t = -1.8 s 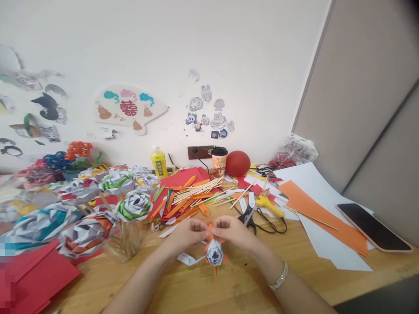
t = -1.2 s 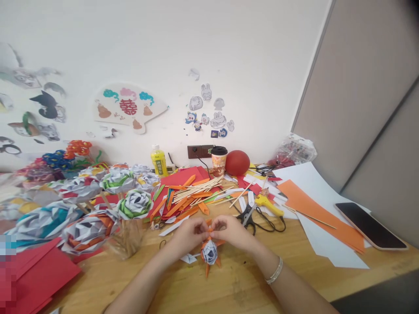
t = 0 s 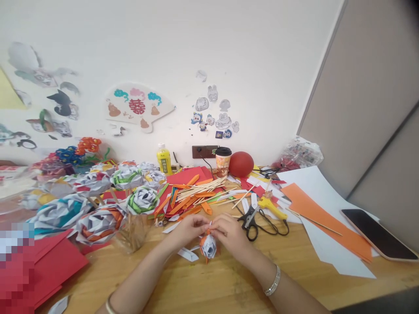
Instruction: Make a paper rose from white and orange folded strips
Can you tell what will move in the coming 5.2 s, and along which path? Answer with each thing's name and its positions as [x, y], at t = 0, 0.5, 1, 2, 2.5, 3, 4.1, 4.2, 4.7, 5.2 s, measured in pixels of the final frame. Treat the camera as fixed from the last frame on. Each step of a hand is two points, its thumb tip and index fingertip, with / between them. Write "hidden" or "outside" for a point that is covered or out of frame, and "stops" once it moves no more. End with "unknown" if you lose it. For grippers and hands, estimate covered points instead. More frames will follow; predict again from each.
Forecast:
white and orange paper rose in progress: [208, 245] [208, 240] [206, 238] [205, 230] [206, 231] [212, 228] [213, 229] [214, 227] [210, 245] [214, 243]
left hand: [213, 227]/[211, 229] [211, 221]/[206, 225] [208, 218]/[204, 223] [204, 213]/[202, 218] [205, 214]/[203, 219] [206, 211]/[205, 215] [212, 222]/[215, 220] [213, 223]/[215, 221] [214, 227]/[212, 231] [212, 233]/[210, 233]
right hand: [210, 230]/[207, 232] [210, 229]/[204, 227] [210, 232]/[202, 228] [211, 233]/[204, 219] [205, 239]/[200, 227] [217, 217]/[215, 213] [217, 221]/[215, 222] [217, 220]/[215, 222] [212, 230]/[212, 230] [213, 232]/[211, 231]

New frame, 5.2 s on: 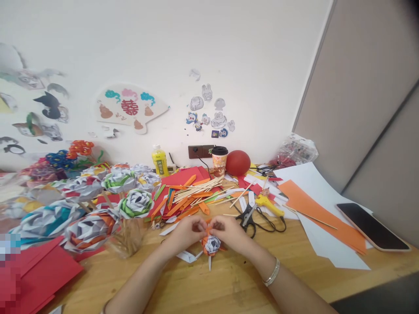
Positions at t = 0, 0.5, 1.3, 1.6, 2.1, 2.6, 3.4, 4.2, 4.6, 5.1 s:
white and orange paper rose in progress: [211, 243] [211, 243] [208, 243] [211, 245] [211, 246] [211, 247] [208, 244] [205, 238] [205, 236] [209, 236]
left hand: [210, 233]/[208, 234] [210, 227]/[206, 230] [209, 223]/[201, 227] [210, 229]/[206, 230] [209, 229]/[209, 230] [212, 230]/[208, 232] [210, 226]/[204, 228] [207, 221]/[202, 225] stops
right hand: [211, 232]/[208, 232] [208, 230]/[207, 233] [209, 234]/[204, 235] [213, 232]/[207, 232] [213, 235]/[209, 232] [213, 234]/[207, 235] [209, 237]/[201, 231] [206, 238]/[203, 243] [208, 236]/[202, 231] [206, 237]/[210, 237]

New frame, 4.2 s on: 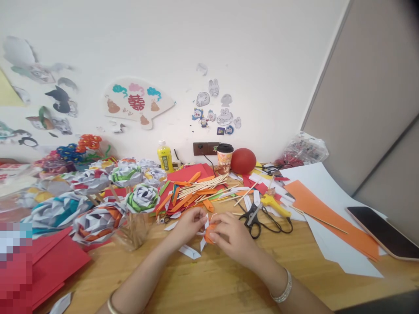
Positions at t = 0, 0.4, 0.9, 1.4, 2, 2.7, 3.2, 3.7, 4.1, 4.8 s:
white and orange paper rose in progress: [210, 235] [210, 232] [214, 233] [216, 233] [216, 224] [219, 225] [220, 227] [219, 229] [216, 240] [216, 246]
left hand: [213, 218]/[207, 222] [212, 216]/[207, 219] [214, 216]/[208, 220] [215, 216]/[209, 219] [212, 212]/[207, 215] [217, 219]/[218, 210] [218, 220]/[218, 215] [217, 221]/[217, 219] [218, 227]/[214, 227] [215, 235]/[212, 236]
right hand: [212, 235]/[209, 240] [213, 233]/[207, 228] [211, 233]/[215, 234] [214, 235]/[214, 230] [217, 225]/[217, 212] [222, 216]/[221, 213] [222, 215]/[224, 216] [221, 217]/[221, 218] [215, 225]/[218, 223] [217, 235]/[215, 233]

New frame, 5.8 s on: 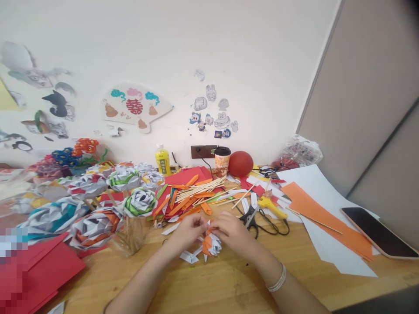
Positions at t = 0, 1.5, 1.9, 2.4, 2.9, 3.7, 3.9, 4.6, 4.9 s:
white and orange paper rose in progress: [211, 243] [209, 249] [210, 251] [209, 243] [206, 240] [204, 236] [204, 234] [211, 236] [214, 232]
left hand: [211, 225]/[206, 229] [209, 228]/[206, 233] [208, 230]/[205, 233] [206, 224]/[204, 229] [208, 219]/[203, 225] [205, 216]/[201, 222] [204, 215]/[199, 220] [208, 217]/[208, 221] [214, 224]/[217, 218]
right hand: [212, 231]/[208, 232] [210, 235]/[207, 238] [208, 237]/[208, 240] [210, 232]/[206, 235] [207, 240]/[204, 234] [208, 239]/[201, 227] [204, 245]/[200, 226] [216, 221]/[216, 220] [217, 221]/[218, 219]

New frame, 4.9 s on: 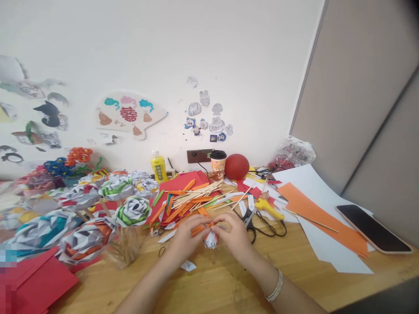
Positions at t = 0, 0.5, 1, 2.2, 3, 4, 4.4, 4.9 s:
white and orange paper rose in progress: [211, 237] [212, 243] [211, 240] [210, 251] [212, 255] [210, 250] [210, 250] [208, 245]
left hand: [210, 230]/[214, 224] [210, 231]/[209, 233] [207, 229]/[208, 228] [210, 237]/[208, 235] [211, 240]/[208, 239] [205, 236]/[205, 238] [209, 232]/[205, 236] [207, 227]/[202, 232]
right hand: [214, 226]/[215, 224] [211, 228]/[214, 227] [211, 231]/[210, 233] [208, 235]/[211, 232] [208, 238]/[212, 237] [211, 236]/[210, 237] [211, 235]/[206, 232] [209, 234]/[203, 238]

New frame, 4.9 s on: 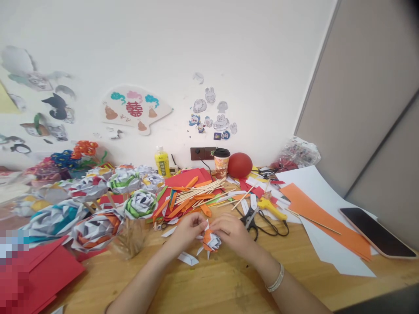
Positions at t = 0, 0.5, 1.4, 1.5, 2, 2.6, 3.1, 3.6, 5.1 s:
white and orange paper rose in progress: [211, 241] [211, 241] [207, 238] [208, 235] [210, 221] [213, 220] [213, 220] [214, 232] [213, 228]
left hand: [211, 223]/[205, 228] [210, 221]/[205, 227] [207, 218]/[203, 223] [207, 216]/[202, 222] [202, 208]/[199, 208] [212, 226]/[214, 208] [209, 224]/[212, 206] [210, 219]/[214, 211] [206, 211]/[220, 220]
right hand: [212, 230]/[207, 233] [213, 233]/[206, 234] [211, 243]/[203, 234] [209, 243]/[202, 229] [211, 233]/[218, 200] [216, 227]/[215, 203] [229, 209]/[226, 196] [218, 223]/[215, 218] [219, 217]/[217, 217]

